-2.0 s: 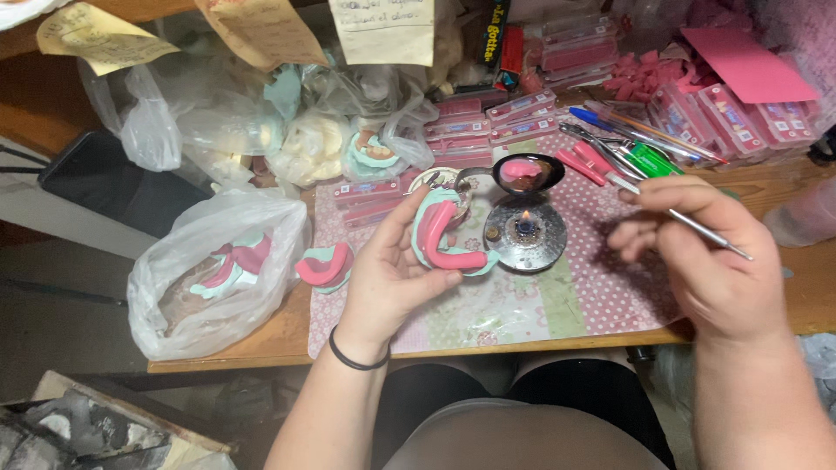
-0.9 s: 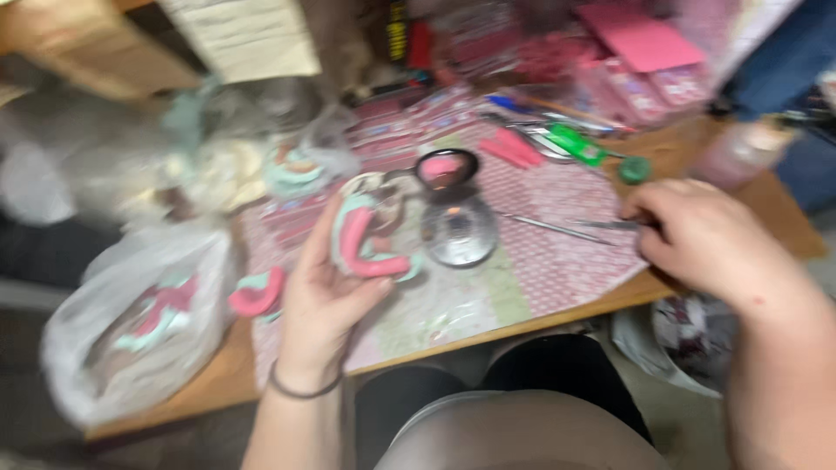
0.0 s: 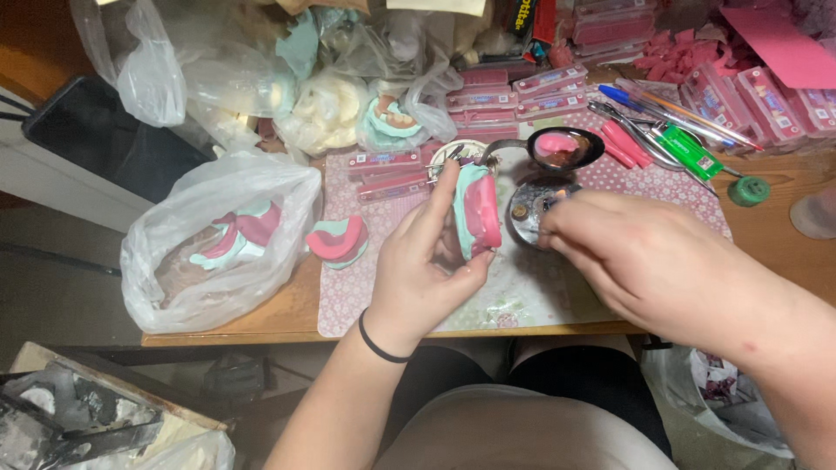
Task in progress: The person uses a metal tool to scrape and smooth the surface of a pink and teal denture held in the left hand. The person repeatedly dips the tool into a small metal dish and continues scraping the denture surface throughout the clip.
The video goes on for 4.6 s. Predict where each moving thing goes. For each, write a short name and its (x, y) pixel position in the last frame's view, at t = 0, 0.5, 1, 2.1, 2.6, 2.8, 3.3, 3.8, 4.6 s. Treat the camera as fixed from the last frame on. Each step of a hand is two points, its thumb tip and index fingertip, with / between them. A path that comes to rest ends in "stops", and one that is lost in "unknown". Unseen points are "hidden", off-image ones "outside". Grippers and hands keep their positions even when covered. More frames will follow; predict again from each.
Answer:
teal dental cast with pink wax rim: (475, 213) (485, 222) (488, 225) (486, 222) (486, 222) (485, 221) (481, 216) (473, 210) (472, 216)
flat metal scalpel: (645, 228) (508, 224) (511, 228) (514, 233) (514, 233) (514, 234) (504, 237) (493, 239) (591, 138)
left hand: (485, 257)/(452, 165) (490, 268)/(459, 175) (487, 271)/(467, 179) (481, 272)/(469, 180) (480, 270)/(467, 180) (478, 272)/(467, 178) (490, 266)/(459, 172) (476, 260)/(450, 169) (484, 251)/(450, 189)
right hand: (555, 246)/(562, 250) (502, 276)/(560, 236) (503, 272)/(561, 243) (503, 268)/(563, 247) (503, 263)/(562, 248) (504, 259)/(564, 251) (496, 272)/(564, 262) (499, 243)/(489, 220) (596, 137)/(591, 127)

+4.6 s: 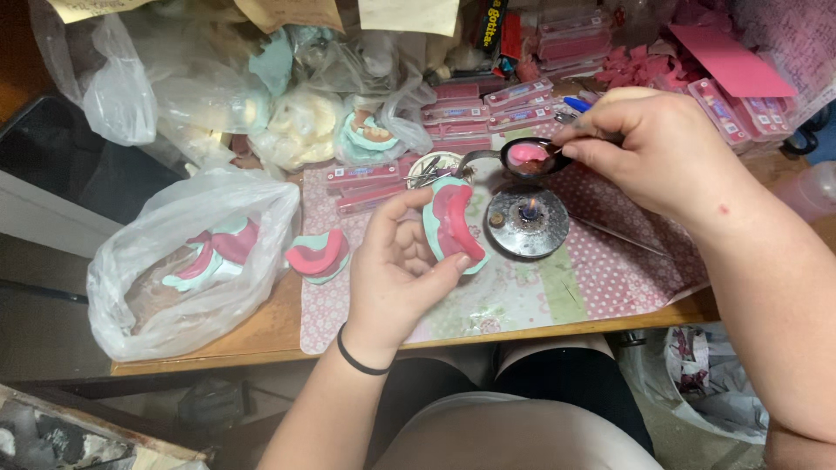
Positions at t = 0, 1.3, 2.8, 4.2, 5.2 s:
teal dental cast with pink wax rim: (453, 225) (439, 218) (432, 227) (450, 243) (437, 277)
flat metal scalpel: (562, 146) (642, 191) (637, 215) (646, 217) (500, 262)
left hand: (466, 258)/(430, 200) (459, 266)/(417, 178) (457, 255)/(405, 177) (469, 274)/(435, 173) (451, 340)/(455, 216)
right hand: (566, 145)/(561, 136) (656, 207)/(650, 192) (658, 261)/(649, 251) (676, 237)/(663, 227) (472, 273)/(478, 249)

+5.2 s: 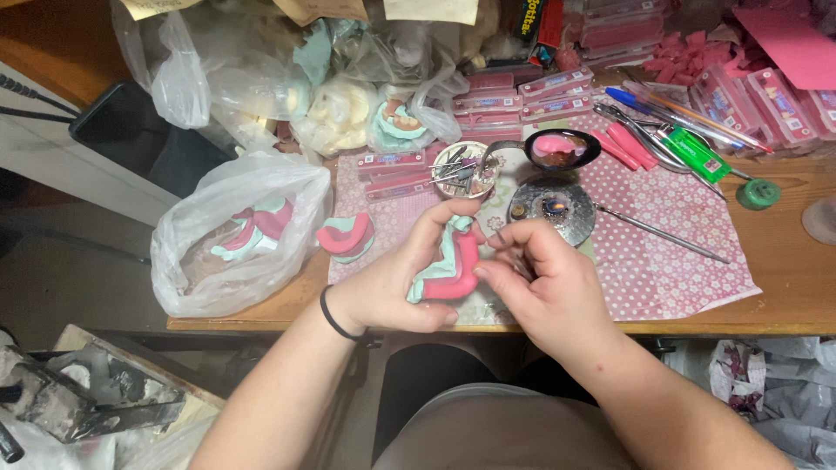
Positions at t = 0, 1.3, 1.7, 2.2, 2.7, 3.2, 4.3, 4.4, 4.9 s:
teal dental cast with pink wax rim: (449, 265) (460, 245) stops
flat metal scalpel: (513, 255) (496, 238) (495, 240) (493, 243) (490, 244) (489, 248) (484, 261) (484, 261) (495, 273)
left hand: (458, 326)/(472, 206) (451, 285)/(485, 193) (447, 283)/(483, 194) (447, 280)/(483, 194) (447, 282)/(483, 195) (448, 283)/(482, 195) (448, 283)/(482, 195) (448, 284)/(482, 196) (450, 281)/(479, 189)
right hand: (485, 263)/(493, 240) (521, 257)/(509, 248) (520, 256)/(508, 257) (512, 259)/(501, 262) (514, 261)/(503, 266) (511, 264)/(502, 265) (506, 274)/(500, 273) (504, 275)/(500, 273) (515, 280)/(501, 271)

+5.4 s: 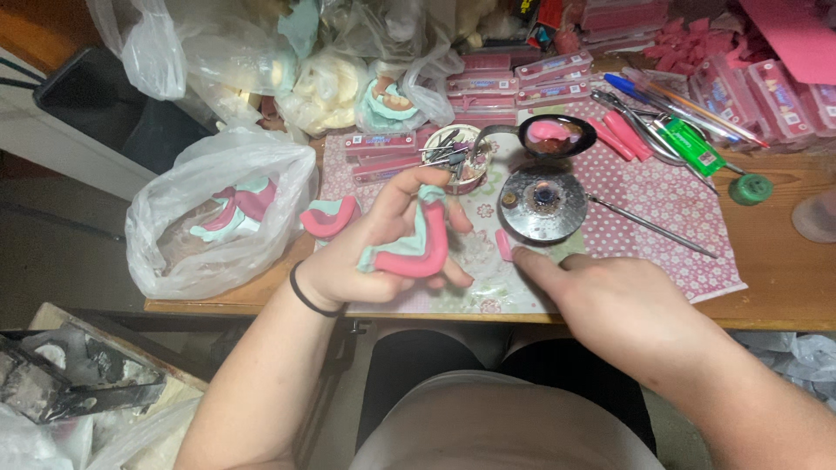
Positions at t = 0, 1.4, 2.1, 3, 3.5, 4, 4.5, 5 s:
teal dental cast with pink wax rim: (415, 243) (403, 227) (446, 185) (442, 244) (447, 249) stops
flat metal scalpel: hidden hidden hidden (512, 255) (473, 246) (466, 255) (463, 261) (464, 268)
left hand: (420, 277)/(446, 184) (409, 262)/(412, 165) (448, 218)/(455, 118) (446, 238)/(453, 188) (430, 257)/(464, 198) (433, 257)/(469, 196) stops
right hand: (560, 303)/(517, 250) (627, 174)/(621, 170) (585, 94)/(603, 83) (532, 276)/(531, 264) (493, 264)/(496, 256) (484, 273)/(487, 268) (484, 277)/(486, 270) (484, 282)/(488, 275)

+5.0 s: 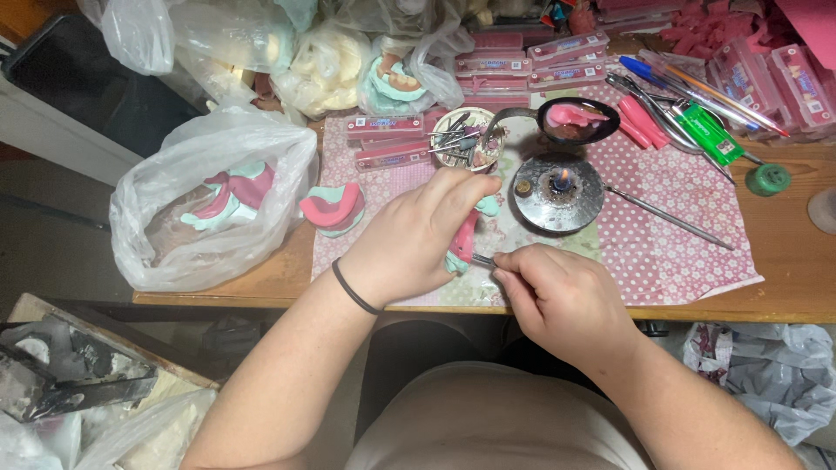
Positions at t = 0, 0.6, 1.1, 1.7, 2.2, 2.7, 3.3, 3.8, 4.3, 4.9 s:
teal dental cast with pink wax rim: (466, 238) (461, 223) (455, 218) (457, 220) (456, 216) (474, 214) (469, 219) (468, 238) (482, 249) (495, 167)
flat metal scalpel: (487, 261) (536, 254) hidden hidden hidden (693, 172) (740, 190) stops
left hand: (451, 244)/(490, 182) (448, 245)/(480, 169) (447, 248)/(471, 159) (445, 249)/(476, 164) (462, 243)/(464, 155) (470, 248)/(485, 155) (486, 291)/(480, 151) (488, 319)/(489, 179) (491, 274)/(505, 203) (505, 203)/(509, 122)
right hand: (501, 275)/(505, 268) (535, 264)/(522, 246) (638, 109)/(676, 133) (607, 111)/(683, 132) (754, 124)/(746, 85) (662, 198)/(666, 199) (500, 256)/(490, 233) (488, 261)/(482, 243) (527, 249)/(558, 203) (694, 227)/(685, 224)

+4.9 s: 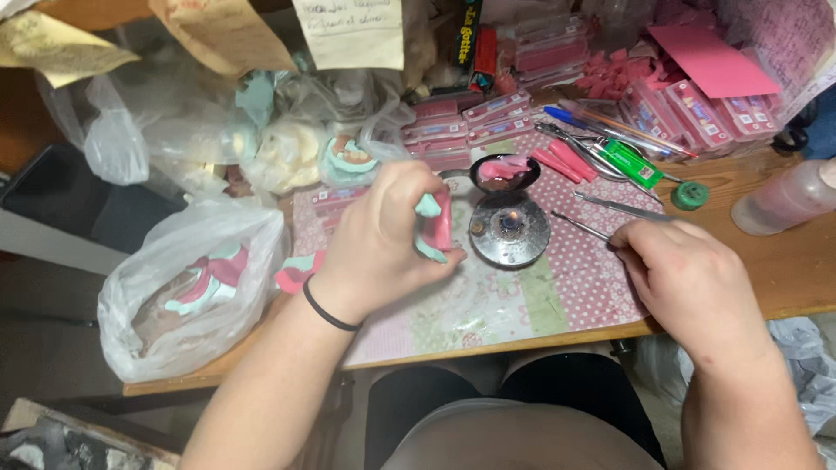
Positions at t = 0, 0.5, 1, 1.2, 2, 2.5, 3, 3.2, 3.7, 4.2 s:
teal dental cast with pink wax rim: (435, 225) (428, 235) (437, 241) (445, 236) (432, 231) (437, 239) (446, 245) stops
long metal wax spatula: (604, 236) (602, 204) (583, 220) (579, 219) (590, 187) (574, 192) (493, 270) (551, 238) (568, 200) (468, 285)
left hand: (453, 253)/(436, 188) (448, 265)/(430, 187) (461, 276)/(441, 191) (455, 263)/(464, 204) (464, 278)/(433, 187) (468, 279)/(441, 191) (469, 278)/(448, 198) (467, 280)/(446, 196) (471, 280)/(446, 190) (463, 275)/(449, 185)
right hand: (629, 248)/(621, 247) (635, 241)/(594, 219) (597, 214)/(566, 213) (597, 215)/(572, 211) (620, 183)/(600, 183) (607, 191)/(594, 189) (530, 282)/(517, 270) (579, 236)/(572, 232) (600, 192)/(588, 190) (510, 302)/(503, 287)

